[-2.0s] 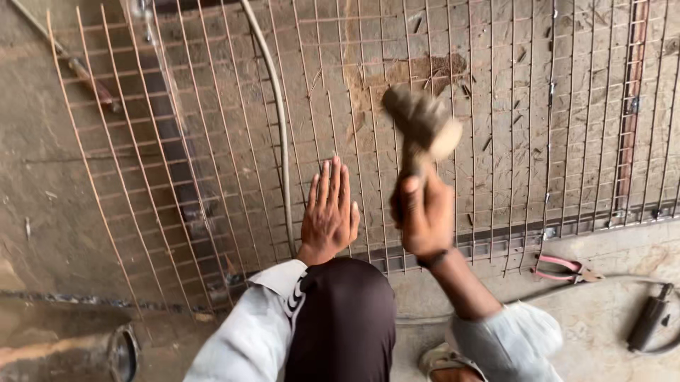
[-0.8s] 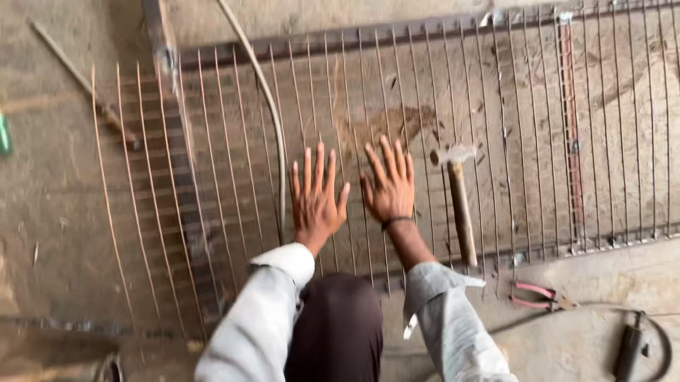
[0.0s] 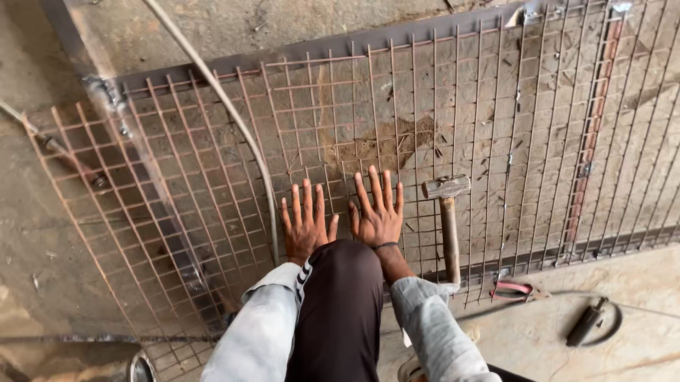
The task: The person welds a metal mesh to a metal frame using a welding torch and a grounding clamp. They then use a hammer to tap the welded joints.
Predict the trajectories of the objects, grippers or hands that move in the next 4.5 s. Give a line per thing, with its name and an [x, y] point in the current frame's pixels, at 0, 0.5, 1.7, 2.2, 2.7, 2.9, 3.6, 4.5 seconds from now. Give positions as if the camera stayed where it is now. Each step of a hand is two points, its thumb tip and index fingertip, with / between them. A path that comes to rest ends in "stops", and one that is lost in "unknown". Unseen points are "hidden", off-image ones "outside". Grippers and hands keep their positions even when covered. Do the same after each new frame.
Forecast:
small sledge hammer with wooden handle: [448, 220] [448, 220] [448, 220] [448, 220] [454, 208] [444, 271] [405, 340] [515, 363]
left hand: [336, 216]/[318, 186] [337, 221]/[319, 190] [334, 221]/[317, 192] [338, 227]/[320, 196] [354, 251]/[338, 214] [353, 258]/[337, 223] [345, 251]/[340, 226] [345, 262]/[334, 231]
right hand: [352, 202]/[359, 174] [356, 206]/[361, 177] [352, 208]/[356, 181] [386, 221]/[405, 203] [448, 234]/[468, 230] [438, 290]/[439, 290] [389, 349]/[387, 349] [503, 370]/[510, 379]

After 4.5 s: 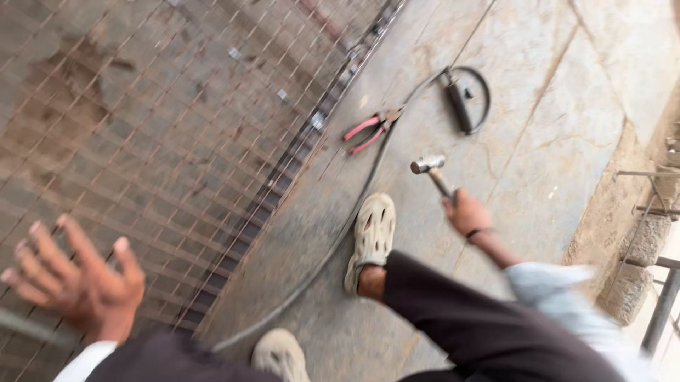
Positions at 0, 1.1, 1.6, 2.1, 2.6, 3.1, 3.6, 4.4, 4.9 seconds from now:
small sledge hammer with wooden handle: [439, 181] [428, 196] [428, 196] [428, 196] [426, 222] [286, 197] [259, 175] [276, 202] [253, 175]
black welding electrode holder with rod and cable: [459, 103] [461, 101] [445, 140] [426, 122] [426, 122] [426, 122] [426, 122] [434, 149] [458, 178]
left hand: [122, 241]/[65, 220] [134, 233]/[61, 214] [132, 237]/[61, 221] unknown
right hand: [441, 198]/[456, 200] [455, 109]/[475, 102] [434, 150]/[455, 124] [441, 180]/[460, 178] [433, 240]/[436, 237] [382, 173]/[390, 152] [427, 120]/[439, 131] [429, 161]/[437, 151] [453, 191]/[465, 164]

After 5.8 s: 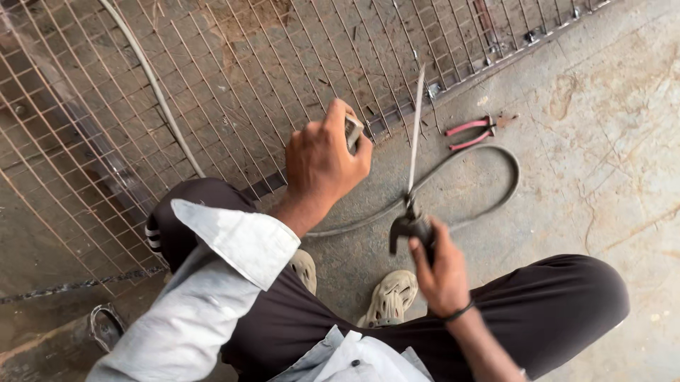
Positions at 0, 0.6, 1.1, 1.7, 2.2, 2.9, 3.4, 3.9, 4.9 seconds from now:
small sledge hammer with wooden handle: [352, 129] [326, 119] [340, 127] [356, 126] stops
black welding electrode holder with rod and cable: [415, 229] [391, 270] [386, 266] [384, 265] [380, 261] [387, 262] [381, 260] stops
left hand: [362, 132]/[350, 119] [337, 118]/[323, 110] [347, 127]/[336, 118] [360, 130]/[348, 117] stops
right hand: [412, 242]/[429, 219] [377, 285]/[407, 238] [373, 281]/[402, 235] [372, 281]/[400, 236] [369, 277]/[392, 233] [378, 279]/[404, 237] [374, 275]/[390, 237] stops

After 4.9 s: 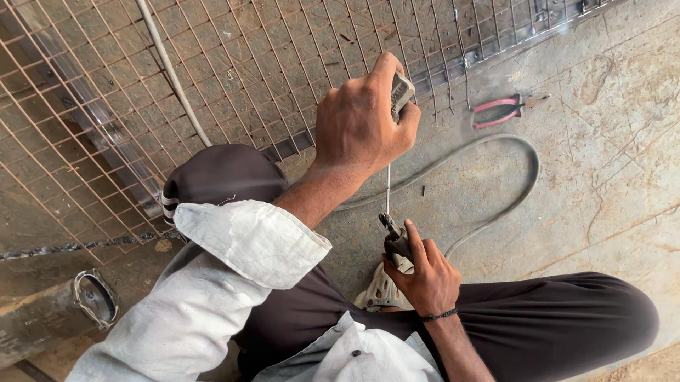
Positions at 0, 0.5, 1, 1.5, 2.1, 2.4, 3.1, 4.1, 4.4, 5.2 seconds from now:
small sledge hammer with wooden handle: [401, 93] [401, 93] [402, 92] [394, 81] [427, 108] [453, 138] [384, 93] [394, 91] stops
black welding electrode holder with rod and cable: [398, 243] [398, 245] [398, 242] [422, 241] [435, 245] [442, 243] [395, 248] [396, 242] stops
left hand: [407, 100]/[396, 79] [408, 99]/[394, 81] [408, 99]/[396, 81] [405, 83]/[390, 71] [438, 114]/[430, 95] [455, 144]/[449, 124] [398, 95]/[383, 79] [402, 94]/[387, 78] stops
right hand: [386, 257]/[410, 219] [386, 258]/[411, 221] [386, 256]/[409, 218] [396, 250]/[441, 219] [407, 251]/[457, 224] [415, 251]/[467, 220] [383, 260]/[412, 221] [383, 255]/[411, 219] stops

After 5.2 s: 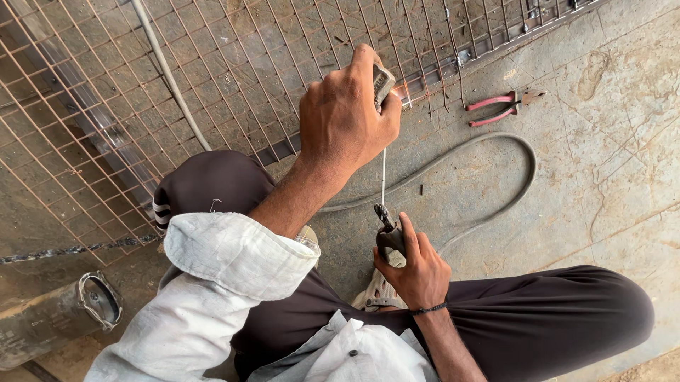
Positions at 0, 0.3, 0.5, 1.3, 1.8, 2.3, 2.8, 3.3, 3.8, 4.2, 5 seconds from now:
small sledge hammer with wooden handle: [381, 84] [380, 83] [380, 82] [380, 81] [380, 80] [381, 79] [372, 78] [414, 122] [425, 136] [407, 172] [316, 95]
black welding electrode holder with rod and cable: [390, 237] [389, 237] [387, 240] [390, 238] [391, 236] [391, 237] [421, 235] [431, 240] [437, 231] [475, 239] [445, 228]
left hand: [392, 90]/[374, 72] [387, 91]/[372, 70] [391, 85]/[372, 69] [390, 88]/[373, 68] [390, 88]/[372, 68] [388, 85]/[371, 66] [387, 86]/[369, 76] [425, 125]/[418, 106] [431, 150]/[430, 132] [420, 207]/[422, 194] [335, 115]/[318, 79]
right hand: [376, 250]/[404, 213] [377, 249]/[404, 212] [376, 251]/[401, 216] [376, 251]/[404, 215] [378, 249]/[404, 213] [377, 250]/[404, 215] [392, 242]/[440, 212] [400, 245]/[456, 217] [405, 240]/[462, 210] [431, 240]/[501, 219] [403, 234]/[455, 220]

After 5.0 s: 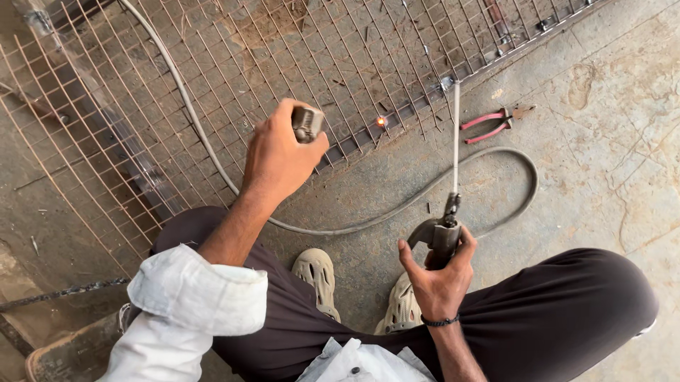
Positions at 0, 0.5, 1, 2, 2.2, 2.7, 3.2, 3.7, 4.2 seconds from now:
small sledge hammer with wooden handle: [307, 124] [349, 88] [363, 72] [362, 130] [364, 122] [363, 123] [363, 102] [362, 81] [333, 111]
black welding electrode holder with rod and cable: [442, 236] [441, 255] [436, 267] [432, 269] [439, 267] [436, 271] [433, 270] [430, 263] [387, 252]
left hand: [324, 138]/[308, 111] [323, 138]/[314, 106] [339, 111]/[326, 100] [347, 147]/[338, 148] [350, 142]/[339, 137] [353, 146]/[345, 142] [352, 124]/[344, 117] [387, 94]/[377, 78] [364, 101]/[345, 112]
right hand: [402, 243]/[451, 227] [403, 255]/[452, 242] [399, 268]/[448, 252] [397, 273]/[444, 254] [401, 269]/[452, 249] [399, 274]/[448, 252] [397, 274]/[443, 254] [392, 269]/[439, 247] [370, 270]/[405, 226]

